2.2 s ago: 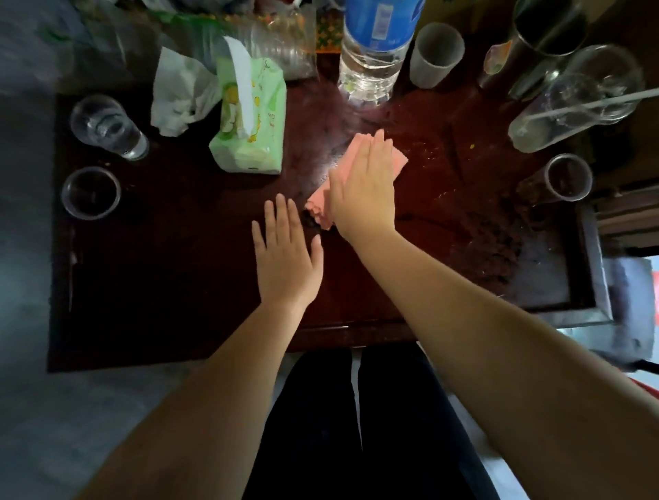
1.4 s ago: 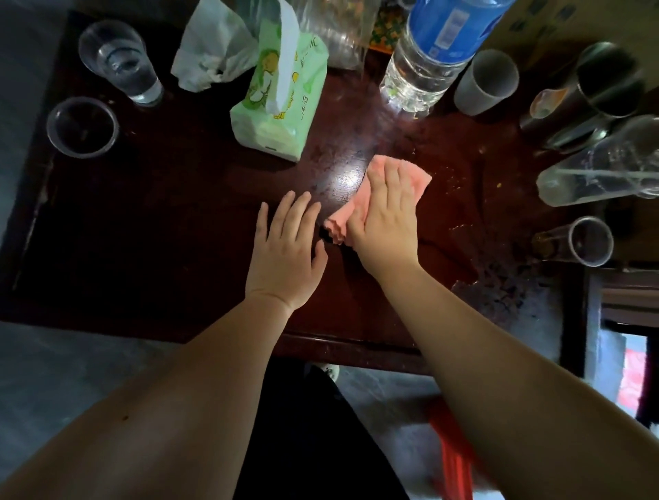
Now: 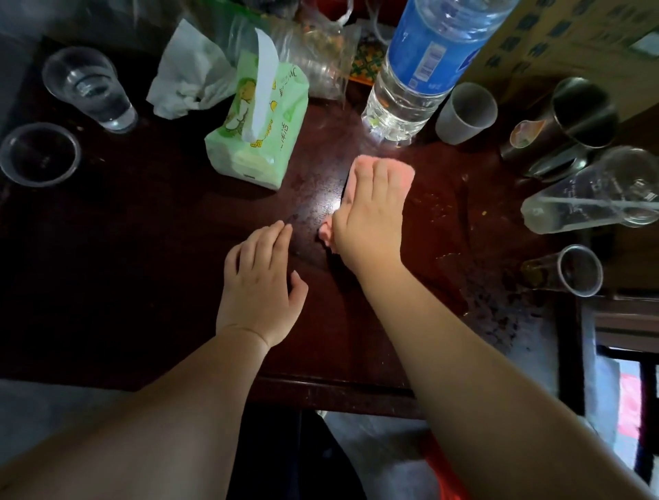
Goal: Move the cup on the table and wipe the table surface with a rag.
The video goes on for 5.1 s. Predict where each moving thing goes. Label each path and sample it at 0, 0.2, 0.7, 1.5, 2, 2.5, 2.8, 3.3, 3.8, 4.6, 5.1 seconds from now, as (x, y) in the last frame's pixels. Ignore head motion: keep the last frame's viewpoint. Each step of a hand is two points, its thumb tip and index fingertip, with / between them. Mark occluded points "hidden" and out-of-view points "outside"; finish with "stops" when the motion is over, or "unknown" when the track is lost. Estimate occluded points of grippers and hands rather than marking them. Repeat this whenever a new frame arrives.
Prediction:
pink rag: (371, 198) (370, 244) (413, 182) (414, 195) (416, 204) (448, 242) (450, 254) (410, 212) (424, 238) (373, 215) (441, 208)
right hand: (347, 203)/(358, 173) (345, 254)/(353, 223) (399, 171)/(432, 156) (422, 190)/(434, 177) (415, 202)/(407, 178) (450, 224)/(448, 196) (453, 245)/(461, 214) (404, 205)/(409, 174) (415, 234)/(442, 207) (378, 244)/(357, 211) (427, 206)/(449, 177)

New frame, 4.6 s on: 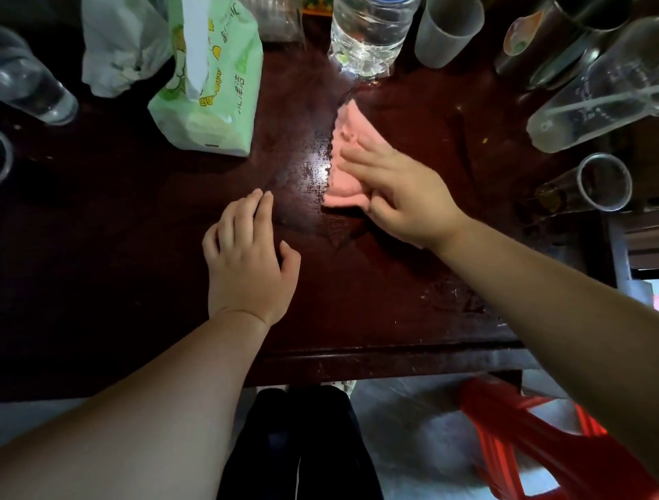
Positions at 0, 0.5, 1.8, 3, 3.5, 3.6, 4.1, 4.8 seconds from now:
pink rag: (359, 165) (435, 144) (451, 173) (362, 181) (476, 209) (479, 195) (486, 213) (377, 119)
right hand: (370, 196)/(341, 164) (419, 143)/(439, 106) (434, 178)/(452, 144) (356, 210)/(347, 173) (466, 224)/(469, 188) (471, 210)/(477, 171) (467, 218)/(497, 189) (369, 137)/(376, 94)

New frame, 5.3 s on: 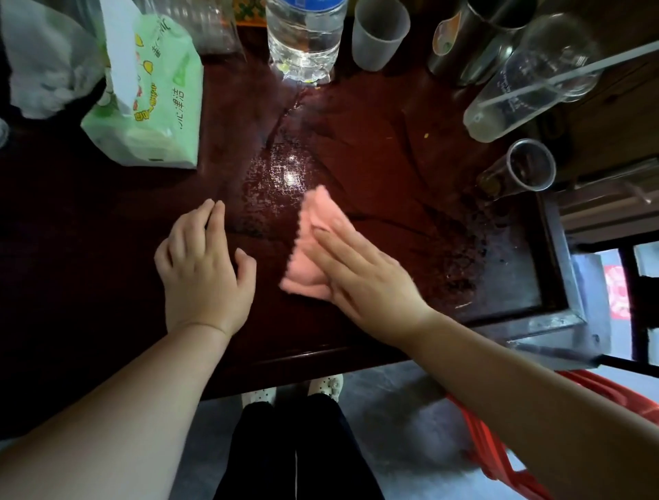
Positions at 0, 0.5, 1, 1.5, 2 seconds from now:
pink rag: (321, 253) (385, 147) (320, 215) (309, 215) (242, 273)
left hand: (239, 250)/(214, 206) (239, 249)/(213, 204) (240, 249)/(216, 206) (242, 271)/(233, 212) (219, 334)/(227, 277)
right hand: (331, 275)/(313, 238) (370, 155)/(384, 120) (352, 253)/(352, 215) (351, 271)/(326, 218) (304, 327)/(283, 277)

